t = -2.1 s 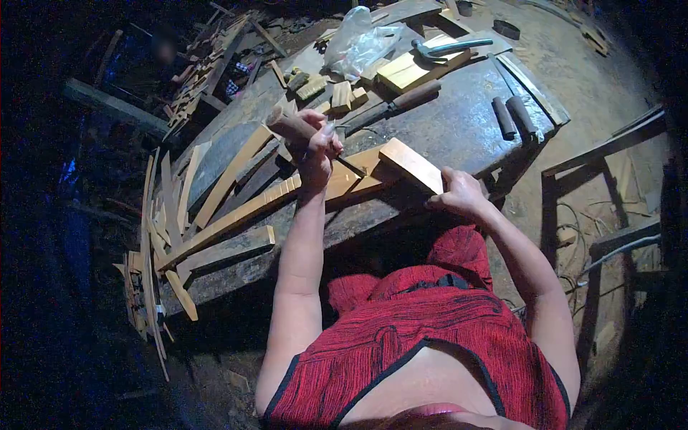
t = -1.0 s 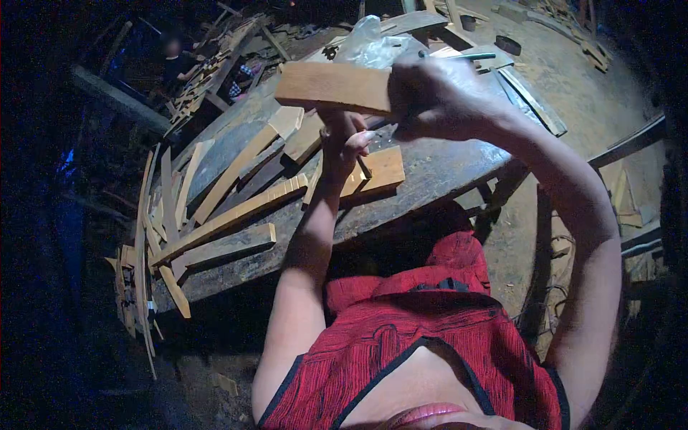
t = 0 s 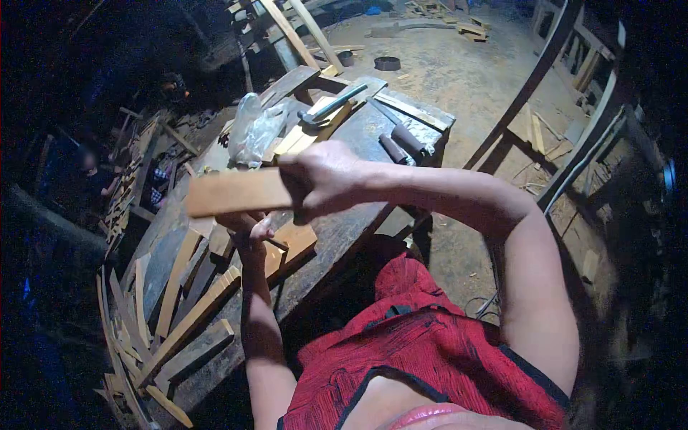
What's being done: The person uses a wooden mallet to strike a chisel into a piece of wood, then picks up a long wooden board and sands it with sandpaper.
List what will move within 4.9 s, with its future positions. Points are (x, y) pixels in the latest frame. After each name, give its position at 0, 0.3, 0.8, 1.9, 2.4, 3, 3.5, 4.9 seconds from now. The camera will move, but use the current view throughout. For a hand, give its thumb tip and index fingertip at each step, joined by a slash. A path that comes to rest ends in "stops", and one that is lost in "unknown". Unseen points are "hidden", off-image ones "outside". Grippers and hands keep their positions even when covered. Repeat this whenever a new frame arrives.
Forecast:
wooden-handled chisel: (254, 228) (258, 225) (242, 265) (236, 247) (239, 230) (254, 220) (246, 222) (264, 271)
wooden block mallet: (247, 192) (283, 201) (285, 209) (284, 210) (260, 175) (191, 197) (191, 168) (302, 216)
left hand: (265, 222)/(257, 215) (276, 224)/(267, 223) (259, 255)/(251, 251) (250, 233)/(238, 229) (249, 222)/(244, 223) (267, 216)/(259, 216) (263, 218)/(258, 221) (280, 255)/(271, 256)
right hand: (303, 216)/(297, 180) (304, 224)/(310, 207) (306, 231)/(308, 212) (306, 230)/(310, 211) (287, 202)/(285, 176) (264, 220)/(246, 178) (258, 208)/(244, 161) (325, 238)/(334, 221)

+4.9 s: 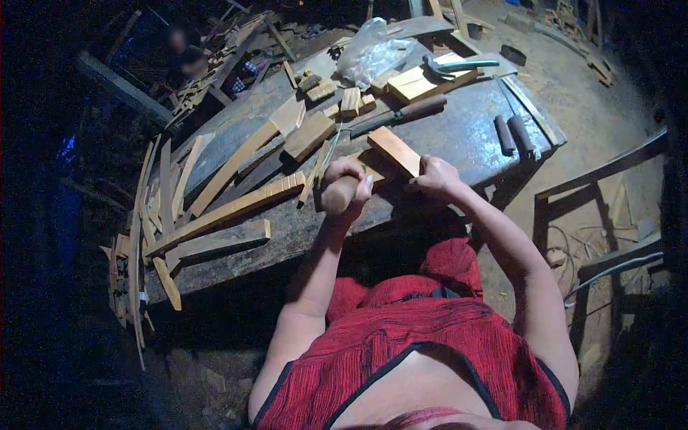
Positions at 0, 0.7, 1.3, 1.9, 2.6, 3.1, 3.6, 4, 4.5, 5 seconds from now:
wooden-handled chisel: (344, 188) (311, 144) (324, 137) (332, 123) (327, 122) (327, 118) (316, 118) (301, 140) (332, 120) (337, 120)
wooden block mallet: (398, 153) (403, 151) (404, 149) (394, 97) (309, 66) (280, 36) (390, 154) (407, 141) (409, 138) (402, 135)
left hand: (368, 179)/(358, 176) (313, 121)/(308, 129) (337, 122)/(331, 122) (353, 111)/(347, 117) (341, 105)/(337, 110) (343, 107)/(336, 112) (325, 102)/(321, 109) (299, 122)/(296, 130) (347, 105)/(325, 105) (353, 112)/(336, 107)
right hand: (411, 185)/(425, 173) (416, 182)/(429, 169) (417, 179)/(428, 168) (414, 140)/(415, 122) (356, 90)/(353, 69) (336, 87)/(346, 75) (392, 178)/(398, 180) (411, 161)/(413, 175) (412, 161)/(419, 171) (408, 167)/(410, 172)

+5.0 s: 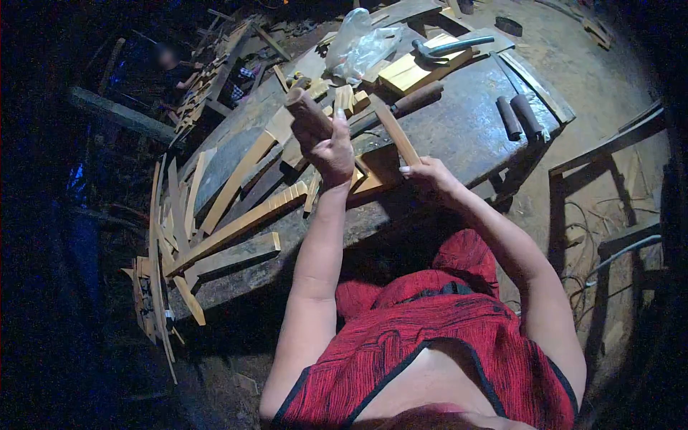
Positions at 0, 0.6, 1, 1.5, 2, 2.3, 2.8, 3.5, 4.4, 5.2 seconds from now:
wooden-handled chisel: (325, 129) (339, 123) (353, 121) (382, 140) (392, 155) (378, 151) (280, 159) (312, 133) (295, 147) (290, 150)
wooden block mallet: (396, 134) (332, 85) (378, 40) (409, 108) (543, 73) (490, 88) (470, 141) outside (305, 114) (418, 151)
left hand: (339, 118)/(322, 116) (359, 113)/(338, 107) (373, 115)/(357, 109) (398, 129)/(390, 117) (414, 151)/(397, 135) (397, 147)/(380, 132) (286, 142)/(282, 145) (327, 129)/(314, 122) (307, 140)/(285, 128) (290, 129)/(290, 138)
right hand: (405, 169)/(410, 173) (384, 128)/(392, 85) (425, 119)/(416, 56) (451, 165)/(446, 111) (516, 159)/(510, 121) (492, 170)/(485, 129) (468, 188)/(472, 169) (338, 72)/(337, 11) (349, 154)/(363, 133) (429, 176)/(430, 188)

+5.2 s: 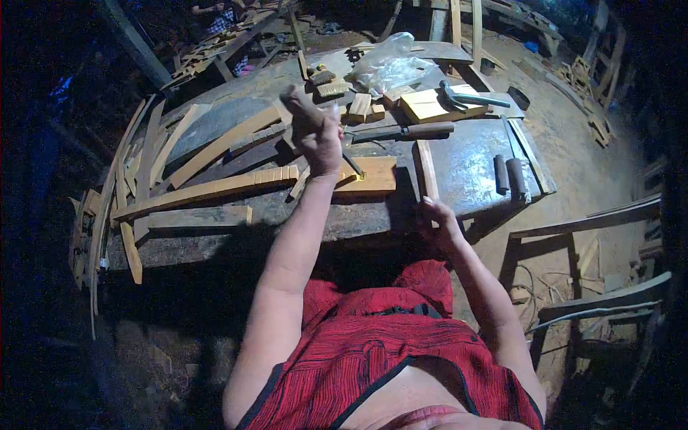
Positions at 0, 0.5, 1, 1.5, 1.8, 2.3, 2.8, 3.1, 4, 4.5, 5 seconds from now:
wooden-handled chisel: (321, 127) (338, 121) (379, 129) (390, 136) (381, 129) (301, 132) (318, 134) (322, 129) (332, 131) (302, 146) (298, 139)
wooden block mallet: (426, 174) (425, 174) (525, 68) (424, 103) (431, 120) (395, 179) (420, 160) (421, 160) (309, 89) (355, 111) (440, 161)
left hand: (332, 108)/(326, 116) (358, 114)/(347, 114) (391, 128)/(386, 117) (405, 131)/(399, 126) (396, 130)/(385, 125) (316, 116)/(308, 123) (330, 117)/(327, 127) (341, 118)/(330, 122) (343, 124)/(326, 111) (310, 128)/(300, 132) (301, 118)/(296, 127)
right hand: (428, 199)/(425, 210) (428, 197)/(426, 211) (469, 150)/(479, 104) (461, 159)/(458, 112) (442, 175)/(446, 143) (403, 212)/(419, 199) (426, 185)/(428, 191) (426, 187)/(426, 192) (345, 111)/(357, 100) (386, 149)/(394, 143) (436, 190)/(437, 196)

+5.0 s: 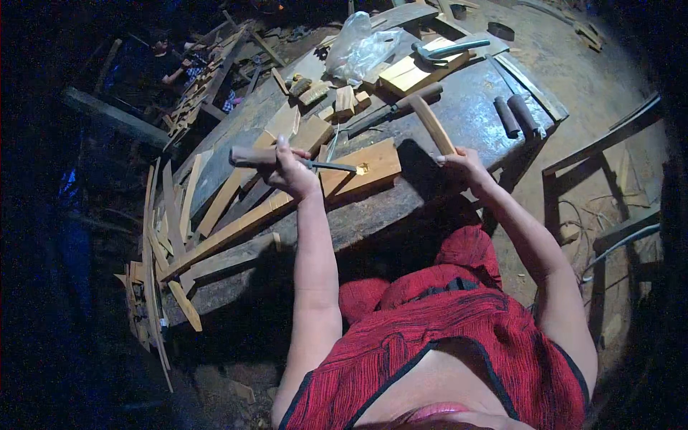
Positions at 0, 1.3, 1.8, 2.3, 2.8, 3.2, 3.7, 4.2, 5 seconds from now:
wooden-handled chisel: (286, 160) (334, 121) (355, 119) (369, 118) (360, 125) (332, 124) (317, 135) (319, 138) (339, 163)
wooden block mallet: (433, 128) (351, 39) (381, 80) (456, 38) (414, 88) (437, 104) (440, 125) (439, 127) (314, 129)
left hand: (281, 141)/(281, 150) (355, 111)/(344, 111) (376, 111)/(362, 105) (389, 116)/(370, 102) (388, 124)/(370, 115) (352, 125)/(343, 122) (330, 120)/(321, 118) (337, 125)/(329, 124) (352, 155)/(346, 155)
right hand: (440, 159)/(444, 164) (410, 98)/(415, 70) (429, 121)/(428, 80) (460, 107)/(454, 66) (453, 141)/(452, 107) (449, 151)/(456, 132) (449, 162)/(457, 148) (449, 163)/(455, 149) (391, 164)/(386, 109)

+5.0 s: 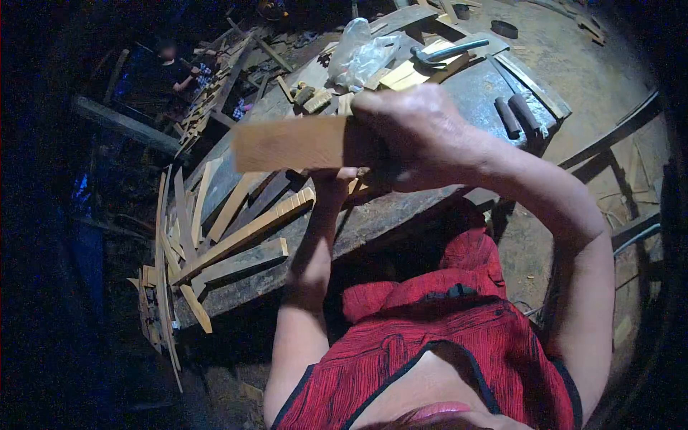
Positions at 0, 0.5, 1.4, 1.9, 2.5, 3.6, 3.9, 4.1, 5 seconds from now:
wooden-handled chisel: (335, 172) (322, 175) (301, 180) (309, 156) (334, 137) (299, 153) (294, 156) (298, 153) (303, 142)
wooden block mallet: (301, 144) (317, 165) (399, 148) (411, 128) (409, 84) (401, 153) (409, 151) (415, 145) (408, 152)
left hand: (348, 164)/(342, 164) (356, 171)/(348, 170) (301, 161)/(302, 167) (312, 129)/(311, 142) (354, 124)/(346, 125) (301, 130)/(300, 137) (285, 130)/(292, 143) (296, 128)/(299, 140) (312, 124)/(307, 133)
right hand: (375, 173)/(367, 121) (390, 182)/(385, 141) (415, 175)/(427, 160) (420, 153)/(425, 156) (421, 135)/(424, 117) (423, 182)/(433, 162) (425, 179)/(432, 170) (427, 172)/(433, 167) (422, 179)/(434, 169)

